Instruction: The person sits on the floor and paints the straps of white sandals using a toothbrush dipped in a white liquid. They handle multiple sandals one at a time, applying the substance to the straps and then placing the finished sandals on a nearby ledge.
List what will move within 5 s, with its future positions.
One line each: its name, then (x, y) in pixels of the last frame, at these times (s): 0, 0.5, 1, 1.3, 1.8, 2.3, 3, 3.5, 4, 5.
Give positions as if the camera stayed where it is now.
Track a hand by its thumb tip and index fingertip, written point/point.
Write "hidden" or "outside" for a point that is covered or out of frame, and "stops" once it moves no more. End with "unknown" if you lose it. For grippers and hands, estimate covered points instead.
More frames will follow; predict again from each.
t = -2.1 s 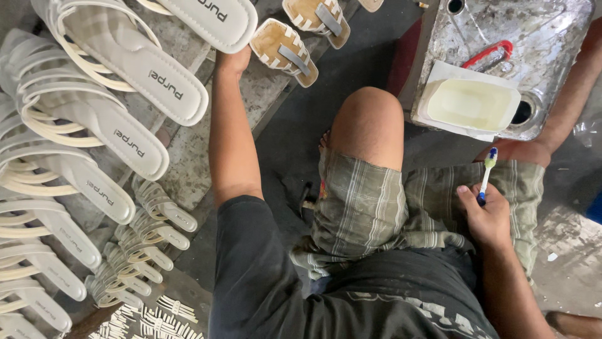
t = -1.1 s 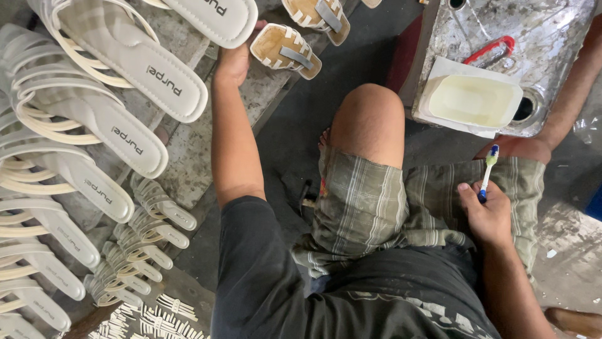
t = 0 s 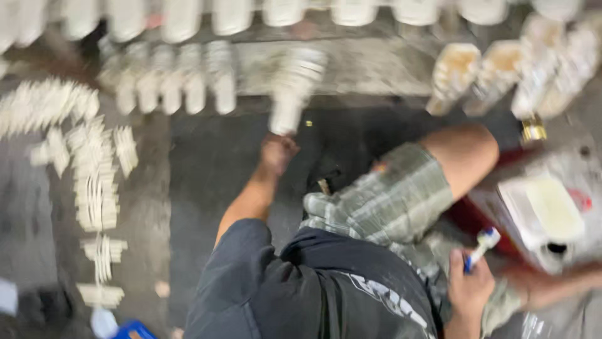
blue and white toothbrush: (481, 250) outside (450, 307) (484, 302) (554, 290) (534, 300) (504, 316) outside outside outside
white strappy sandal with tan underside: (294, 89) (539, 301) (534, 312) (489, 297) (583, 314) (598, 320) outside outside outside outside
left hand: (282, 129)/(289, 132) (442, 292)/(459, 298) (467, 271)/(491, 225) (451, 199)/(459, 212) (455, 273)/(476, 212) (466, 288)/(489, 230) (483, 320)/(522, 308) (480, 324)/(516, 308) (487, 335)/(529, 316) outside/(555, 314)
right hand: (456, 254)/(458, 253) (469, 308)/(525, 289) (400, 305)/(425, 293) (459, 305)/(465, 304) (550, 304)/(559, 297) (569, 310)/(573, 300) (503, 332)/(517, 326) outside outside outside

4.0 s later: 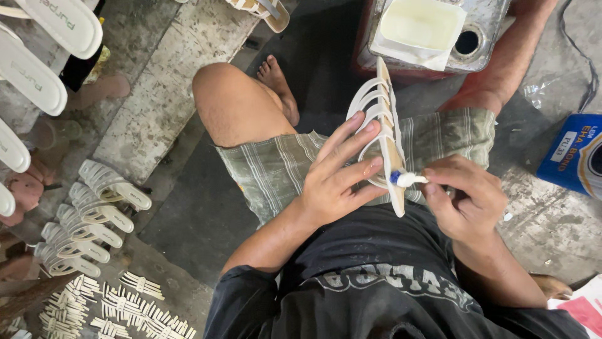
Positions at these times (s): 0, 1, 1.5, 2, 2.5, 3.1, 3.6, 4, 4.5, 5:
blue and white toothbrush: (420, 179) (422, 198) (431, 186) (529, 195) (512, 164) (487, 149) (452, 157) (419, 163) (421, 164) (422, 168)
white strappy sandal with tan underside: (388, 137) (393, 163) (407, 195) (398, 209) (403, 142) (397, 115) (376, 178) (388, 188) (383, 190) (381, 190)
left hand: (389, 195)/(378, 159) (394, 206)/(379, 142) (394, 225)/(394, 143) (376, 226)/(383, 143) (237, 188)/(237, 183) (224, 155)/(213, 136) (333, 137)/(371, 111) (363, 154)/(381, 131) stops
right hand: (426, 181)/(431, 173) (430, 191)/(439, 183) (445, 177)/(453, 170) (487, 209)/(472, 182) (436, 193)/(435, 175) (425, 174)/(425, 156) (458, 174)/(467, 158) (433, 163)/(440, 158) (439, 161)/(445, 157) (442, 164)/(446, 160)

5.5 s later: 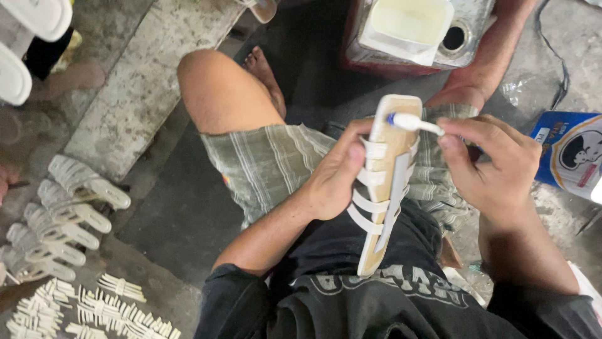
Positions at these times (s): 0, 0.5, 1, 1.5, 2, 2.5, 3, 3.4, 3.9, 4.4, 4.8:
blue and white toothbrush: (425, 126) (464, 64) (485, 65) (414, 142) (415, 149) (425, 163) (420, 171) (413, 183) (412, 193) (429, 141) (455, 35)
white strappy sandal with tan underside: (387, 183) (367, 183) (356, 176) (384, 180) (386, 185) (386, 185) (379, 185) (379, 177) (375, 177) (339, 155) (344, 163)
left hand: (356, 148)/(387, 128) (337, 152)/(356, 118) (327, 131)/(348, 108) (371, 151)/(371, 115) (370, 157)/(371, 118) (376, 155)/(376, 117) (377, 200)/(360, 115) (377, 201)/(358, 117) (372, 203)/(351, 117) (324, 148)/(302, 89) (334, 148)/(312, 104)
right hand: (450, 135)/(455, 128) (474, 83)/(478, 71) (483, 59)/(483, 57) (426, 145)/(431, 140) (427, 152)/(433, 141) (437, 161)/(441, 153) (432, 166)/(438, 158) (428, 181)/(430, 172) (428, 190)/(426, 180) (438, 146)/(439, 138) (463, 37)/(458, 33)

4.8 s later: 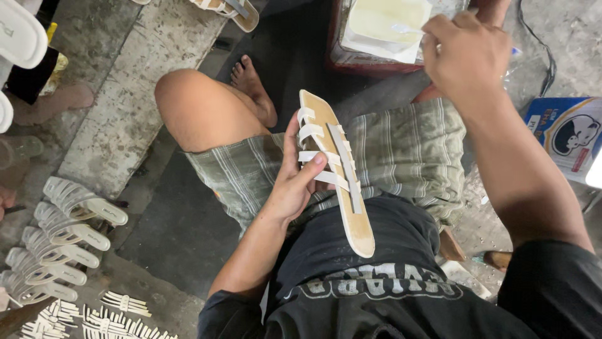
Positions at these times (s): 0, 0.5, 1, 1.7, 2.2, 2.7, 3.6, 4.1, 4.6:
blue and white toothbrush: (428, 36) (397, 159) (393, 172) (433, 160) (425, 150) (434, 118) (450, 60) (390, 147) (398, 150)
white strappy sandal with tan underside: (334, 169) (350, 169) (348, 167) (350, 161) (341, 95) (368, 110) (317, 121) (346, 122) (350, 119)
left hand: (321, 157)/(298, 116) (343, 164)/(311, 107) (342, 164)/(307, 107) (351, 170)/(306, 105) (321, 149)/(338, 111) (369, 142)/(380, 132) (317, 150)/(331, 132) (344, 167)/(357, 153) (350, 171)/(362, 155)
right hand: (436, 37)/(431, 34) (408, 160)/(402, 152) (405, 169)/(406, 161) (410, 177)/(410, 160) (383, 181)/(378, 164) (406, 100)/(402, 86) (459, 61)/(459, 58) (403, 150)/(405, 145) (407, 151)/(410, 148)

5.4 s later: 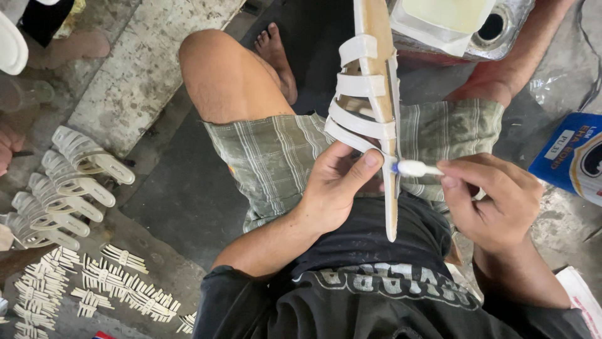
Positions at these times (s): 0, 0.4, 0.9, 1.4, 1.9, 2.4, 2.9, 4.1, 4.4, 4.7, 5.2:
blue and white toothbrush: (428, 169) (421, 181) (437, 210) (522, 154) (493, 30) (508, 48) (396, 157) (443, 122) (451, 128) (448, 128) (433, 140)
white strappy sandal with tan underside: (376, 108) (374, 109) (365, 96) (427, 90) (363, 108) (348, 111) (366, 111) (409, 151) (416, 155) (415, 157) (399, 161)
left hand: (372, 158)/(382, 145) (369, 152)/(384, 133) (360, 130)/(378, 109) (394, 155)/(395, 124) (374, 145)/(345, 102) (365, 135)/(337, 113) (368, 153)/(363, 157) (400, 192)/(406, 138) (404, 196)/(414, 133) (403, 192)/(410, 123) (392, 171)/(396, 103)
right hand: (446, 168)/(450, 160) (435, 177)/(444, 172) (441, 199)/(452, 187) (480, 124)/(502, 123) (507, 48)/(508, 29) (527, 52)/(528, 45) (418, 163)/(410, 154) (453, 133)/(458, 123) (459, 134)/(469, 128) (459, 133)/(468, 125) (450, 136)/(458, 130)

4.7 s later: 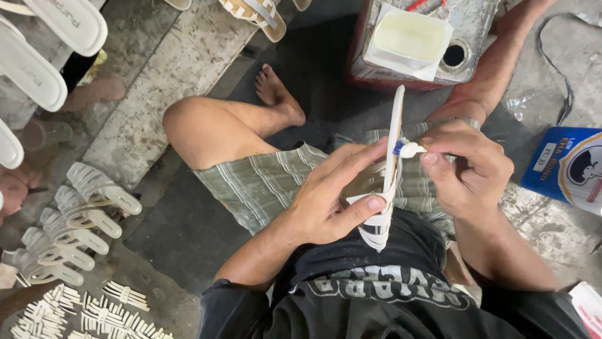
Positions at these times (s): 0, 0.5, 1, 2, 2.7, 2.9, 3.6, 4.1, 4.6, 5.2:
blue and white toothbrush: (417, 149) (406, 160) (402, 181) (447, 56) (418, 119) (396, 157) (403, 165) (404, 191) (402, 178) (444, 50)
white strappy sandal with tan underside: (388, 172) (374, 176) (369, 172) (364, 155) (356, 142) (366, 149) (365, 157) (361, 150) (366, 155) (361, 164)
left hand: (381, 203)/(380, 144) (369, 185)/(368, 129) (362, 179)/(360, 122) (324, 125)/(348, 103) (344, 147)/(349, 139) (355, 162)/(357, 153) (358, 176)/(359, 169) (354, 168)/(356, 161) (357, 171)/(358, 165) (334, 172)/(352, 152)
right hand: (426, 152)/(432, 146) (420, 156)/(426, 150) (416, 170)/(420, 165) (450, 63)/(450, 54) (434, 128)/(431, 119) (410, 159)/(409, 150) (418, 165)/(418, 157) (412, 188)/(415, 181) (417, 177)/(419, 169) (454, 60)/(449, 54)

